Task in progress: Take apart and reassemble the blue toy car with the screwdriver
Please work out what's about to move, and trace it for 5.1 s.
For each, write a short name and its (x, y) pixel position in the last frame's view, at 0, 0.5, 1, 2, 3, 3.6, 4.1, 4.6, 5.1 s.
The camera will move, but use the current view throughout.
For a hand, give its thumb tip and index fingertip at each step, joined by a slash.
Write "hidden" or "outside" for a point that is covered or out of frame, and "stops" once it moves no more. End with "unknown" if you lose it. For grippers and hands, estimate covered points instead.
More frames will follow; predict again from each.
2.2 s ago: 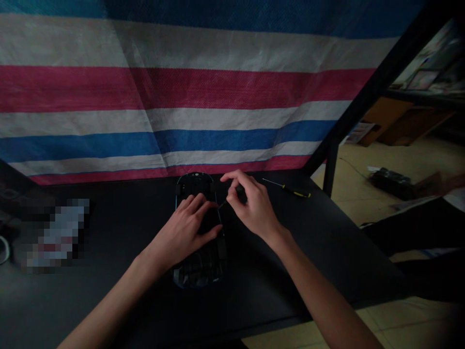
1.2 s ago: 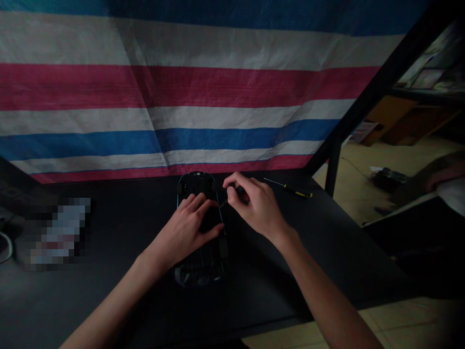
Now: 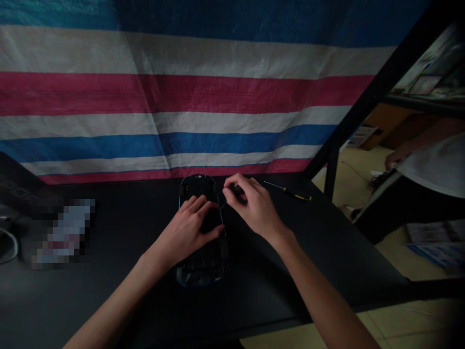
dark-handled screwdriver: (233, 196) (233, 184) (224, 195) (223, 197) stops
left hand: (224, 227)/(221, 211) (218, 215)/(219, 208) (217, 215)/(217, 211) (218, 212)/(217, 209) (219, 213)/(216, 211) (217, 210)/(214, 213) (214, 213)/(212, 216) (214, 212)/(213, 213) (222, 207)/(219, 209)
right hand: (227, 191)/(225, 190) (235, 180)/(232, 171) (222, 196)/(217, 192) (218, 199)/(213, 195) (218, 199)/(214, 196) (218, 200)/(212, 198) stops

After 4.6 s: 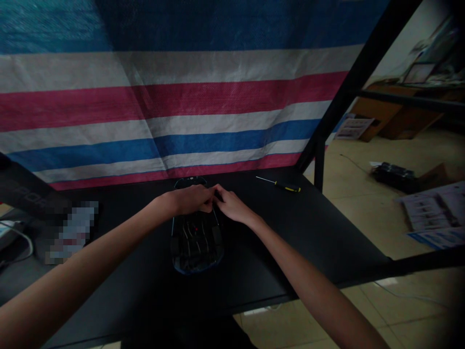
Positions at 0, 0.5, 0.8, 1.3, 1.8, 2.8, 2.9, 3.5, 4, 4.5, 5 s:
dark-handled screwdriver: (217, 196) (218, 196) (219, 194) (232, 193) (194, 184) (174, 195) (173, 198) (170, 201) (170, 201) (174, 199) (173, 199)
left hand: (207, 208)/(206, 209) (213, 201)/(211, 204) (214, 202)/(213, 204) (208, 188)/(213, 187) (182, 203)/(179, 179) (180, 206)/(182, 183) (180, 205)/(182, 183) (179, 208)/(182, 187) (179, 207)/(181, 183) stops
right hand: (211, 197)/(208, 196) (212, 198)/(207, 197) (215, 195)/(209, 192) (227, 186)/(226, 184) (183, 182)/(191, 183) (163, 200)/(168, 199) (160, 200)/(166, 200) (162, 204)/(160, 203) (164, 203)/(164, 202) stops

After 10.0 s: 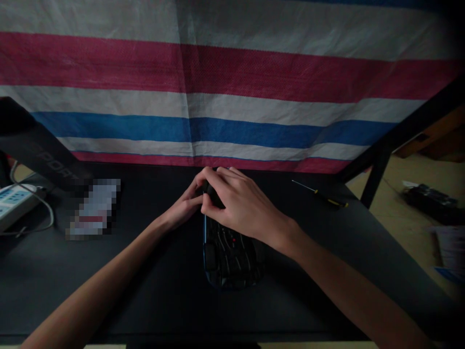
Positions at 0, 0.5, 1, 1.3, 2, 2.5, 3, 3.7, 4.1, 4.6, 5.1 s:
left hand: (210, 198)/(213, 173) (210, 198)/(213, 172) (209, 198)/(213, 172) (210, 199)/(210, 169) (210, 200)/(210, 168) (210, 199)/(210, 168) (210, 200)/(211, 169) (209, 199)/(212, 174) (210, 201)/(211, 176) (209, 199)/(213, 186) (211, 198)/(212, 170)
right hand: (203, 195)/(201, 191) (206, 190)/(205, 188) (205, 191)/(203, 190) (207, 195)/(204, 192) (210, 194)/(203, 191) (211, 196)/(202, 191) (210, 195)/(201, 191) (203, 193)/(200, 190) (215, 197)/(195, 191) (207, 189)/(189, 191) (204, 187)/(190, 178)

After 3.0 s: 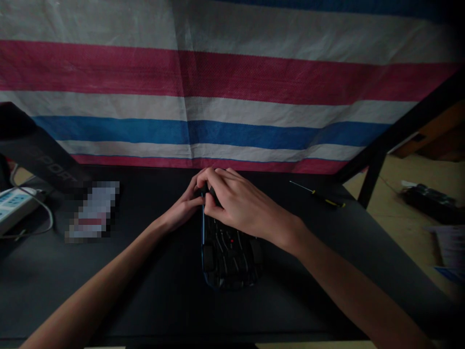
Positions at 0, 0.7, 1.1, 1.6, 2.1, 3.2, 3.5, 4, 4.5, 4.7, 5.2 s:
left hand: (209, 201)/(210, 170) (208, 200)/(211, 175) (208, 202)/(210, 177) (207, 200)/(211, 187) (209, 199)/(210, 171) (208, 200)/(212, 177) (208, 201)/(211, 175) (207, 199)/(208, 170) (208, 199)/(209, 170) (208, 199)/(211, 175) (207, 201)/(210, 175)
right hand: (208, 196)/(199, 192) (200, 194)/(198, 190) (212, 197)/(193, 192) (205, 190)/(187, 191) (202, 188)/(188, 179) (200, 194)/(196, 188) (204, 199)/(193, 192) (200, 197)/(196, 191) (203, 190)/(202, 192) (206, 192)/(197, 188) (205, 199)/(198, 196)

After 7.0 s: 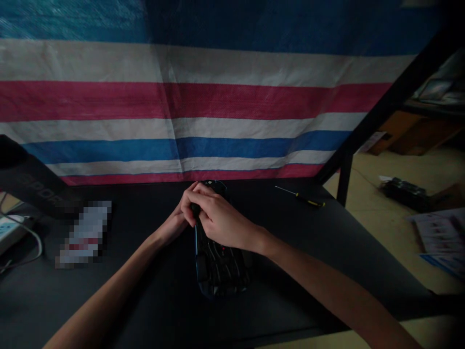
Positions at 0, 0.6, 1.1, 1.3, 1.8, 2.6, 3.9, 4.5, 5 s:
dark-handled screwdriver: (195, 210) (262, 201) (251, 218) (257, 229) (257, 228) hidden hidden hidden hidden
black toy car chassis: (219, 240) (219, 240) (219, 240) (219, 240) (219, 240) (219, 238) (217, 236) (264, 230) (255, 231)
left hand: (199, 215)/(200, 186) (200, 210)/(196, 184) (197, 212)/(200, 199) (195, 213)/(203, 195) (196, 213)/(204, 199) (198, 210)/(202, 196) (201, 218)/(203, 193) stops
right hand: (203, 215)/(195, 222) (259, 200)/(252, 186) (247, 218)/(237, 213) (248, 218)/(239, 214) (250, 205)/(247, 202) (191, 199)/(206, 178) (217, 212)/(216, 193) (272, 209)/(269, 204) (264, 211)/(259, 206)

